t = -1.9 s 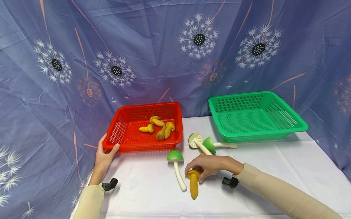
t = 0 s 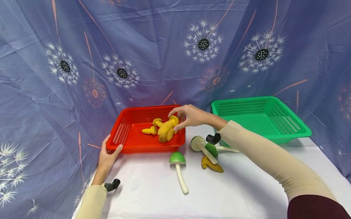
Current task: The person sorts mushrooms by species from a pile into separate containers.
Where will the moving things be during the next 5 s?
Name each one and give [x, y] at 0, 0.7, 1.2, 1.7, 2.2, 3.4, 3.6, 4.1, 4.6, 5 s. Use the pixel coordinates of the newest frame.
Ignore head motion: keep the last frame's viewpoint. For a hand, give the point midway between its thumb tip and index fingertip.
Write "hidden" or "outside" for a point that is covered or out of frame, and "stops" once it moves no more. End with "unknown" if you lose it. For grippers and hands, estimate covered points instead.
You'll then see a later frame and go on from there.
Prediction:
yellow mushroom: [168, 125] [152, 117] [144, 118] [139, 122] [143, 136] stops
right hand: [174, 124] [157, 115] [149, 117] [145, 121] [146, 120] [169, 124] [177, 128] [202, 142] [217, 154] [218, 163]

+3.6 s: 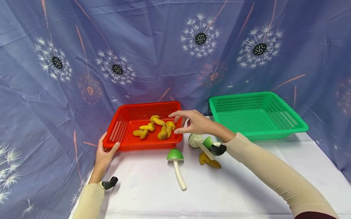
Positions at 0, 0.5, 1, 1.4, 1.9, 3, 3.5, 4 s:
yellow mushroom: [210, 161] [210, 161] [210, 161] [210, 161] [211, 158] [207, 154] [201, 145] [194, 131]
right hand: [174, 126] [200, 139] [215, 151] [216, 159] [214, 163] [212, 157] [207, 146] [200, 134]

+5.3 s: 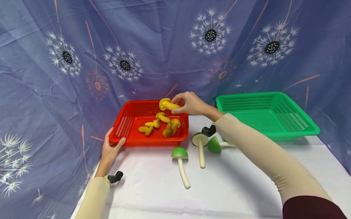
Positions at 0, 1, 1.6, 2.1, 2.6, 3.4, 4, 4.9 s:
yellow mushroom: [169, 105] [150, 109] [145, 119] stops
right hand: [174, 108] [154, 111] [149, 111] [153, 109] [158, 108] [199, 105] [254, 113] [285, 130]

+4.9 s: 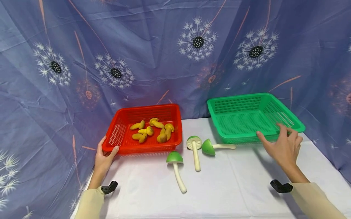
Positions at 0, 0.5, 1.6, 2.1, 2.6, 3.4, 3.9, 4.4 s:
green-capped mushroom with white stem: [216, 147] [216, 147] [216, 147] [216, 147] [215, 146] [219, 148] [224, 139] [229, 115]
left hand: [114, 142] [114, 142] [208, 131] [219, 145] [214, 152] [218, 149] [223, 139] [228, 115]

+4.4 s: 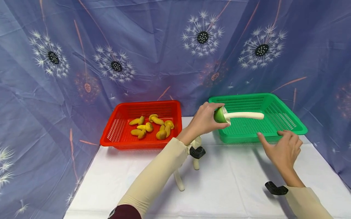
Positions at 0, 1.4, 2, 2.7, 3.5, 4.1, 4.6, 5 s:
green-capped mushroom with white stem: [235, 115] [246, 115] [235, 125] stops
green-capped mushroom with white stem: [196, 151] [196, 151] [196, 151] [196, 151] [196, 151] [204, 155] [210, 153] [220, 145]
left hand: [231, 115] [247, 103] [243, 99] [218, 114] [202, 138] [204, 142] [209, 140] [215, 134]

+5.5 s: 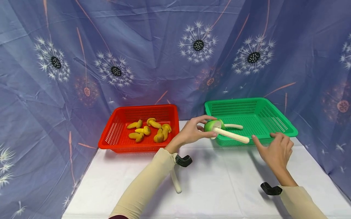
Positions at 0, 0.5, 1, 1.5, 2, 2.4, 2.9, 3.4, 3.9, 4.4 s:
green-capped mushroom with white stem: [223, 132] [230, 113] [239, 105] [239, 110] [242, 111] [243, 115] [234, 133] stops
left hand: [220, 128] [226, 111] [238, 103] [242, 108] [245, 109] [246, 112] [246, 110] [246, 111] [227, 123] [189, 134]

